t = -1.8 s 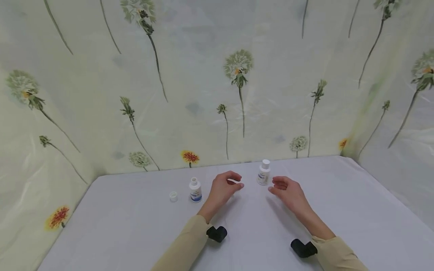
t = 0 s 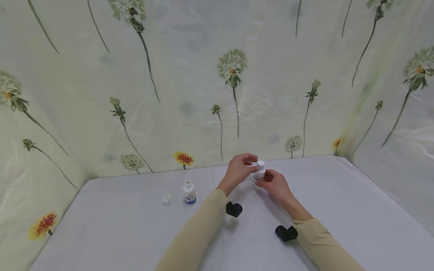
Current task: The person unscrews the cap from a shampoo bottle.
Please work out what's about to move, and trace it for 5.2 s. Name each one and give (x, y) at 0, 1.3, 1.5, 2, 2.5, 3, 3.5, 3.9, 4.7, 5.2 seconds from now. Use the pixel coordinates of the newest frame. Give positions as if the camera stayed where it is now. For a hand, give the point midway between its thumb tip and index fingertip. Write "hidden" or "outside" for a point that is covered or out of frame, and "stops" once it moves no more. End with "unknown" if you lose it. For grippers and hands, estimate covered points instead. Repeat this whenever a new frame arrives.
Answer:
small white shampoo bottle: (259, 176) (254, 180) (254, 182) (249, 187) (245, 191) (241, 196) (237, 204) (233, 211) (225, 223) (220, 234)
white bottle cap: (261, 164) (256, 168) (255, 170) (252, 173) (247, 177) (242, 182) (237, 189) (233, 195) (223, 205) (219, 217)
left hand: (265, 162) (264, 167) (263, 168) (261, 171) (256, 175) (251, 181) (247, 187) (243, 192) (236, 201) (231, 212)
right hand: (265, 175) (260, 179) (259, 181) (255, 185) (250, 188) (246, 193) (241, 199) (236, 206) (230, 217) (226, 226)

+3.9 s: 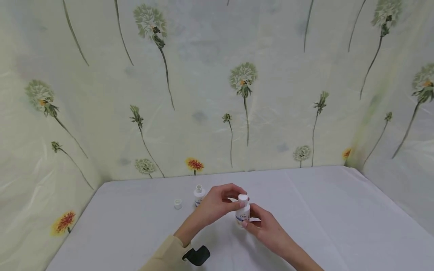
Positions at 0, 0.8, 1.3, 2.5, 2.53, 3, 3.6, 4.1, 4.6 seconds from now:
small white shampoo bottle: (243, 215) (236, 226) (231, 236) (233, 236) stops
white bottle cap: (243, 199) (233, 209) (230, 219) stops
left hand: (253, 197) (246, 205) (242, 215) stops
right hand: (246, 211) (240, 221) (236, 230) stops

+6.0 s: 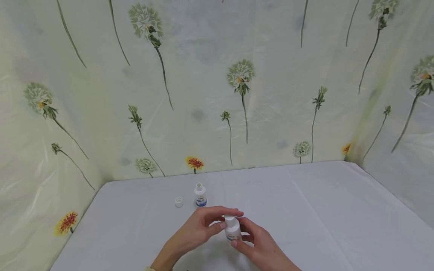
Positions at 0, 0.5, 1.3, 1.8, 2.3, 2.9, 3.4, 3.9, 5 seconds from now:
white bottle cap: (230, 220) (229, 221) (228, 220) (229, 221) (229, 222) (228, 223) (228, 223) (229, 222) (218, 212)
left hand: (242, 216) (241, 218) (243, 219) (241, 216) (239, 220) (242, 218) (244, 222) (239, 217) (230, 208)

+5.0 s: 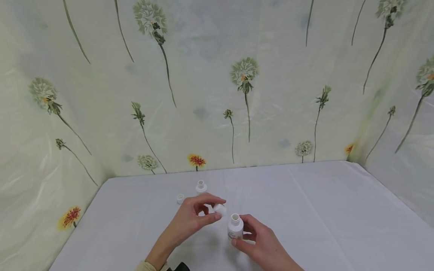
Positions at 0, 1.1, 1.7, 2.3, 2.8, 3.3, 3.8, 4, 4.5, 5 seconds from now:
small white shampoo bottle: (235, 229) (238, 224) (243, 218) (249, 209) (255, 201) (263, 194) (269, 189) (270, 187) (273, 186) (276, 186)
white bottle cap: (220, 210) (217, 212) (217, 211) (223, 206) (229, 202) (237, 198) (245, 196) (247, 196) (253, 192) (256, 193)
left hand: (232, 206) (229, 210) (228, 209) (233, 204) (239, 200) (247, 198) (253, 196) (255, 196) (261, 192) (263, 192)
right hand: (238, 226) (241, 221) (245, 215) (253, 207) (259, 201) (267, 194) (274, 189) (275, 187) (279, 186) (281, 186)

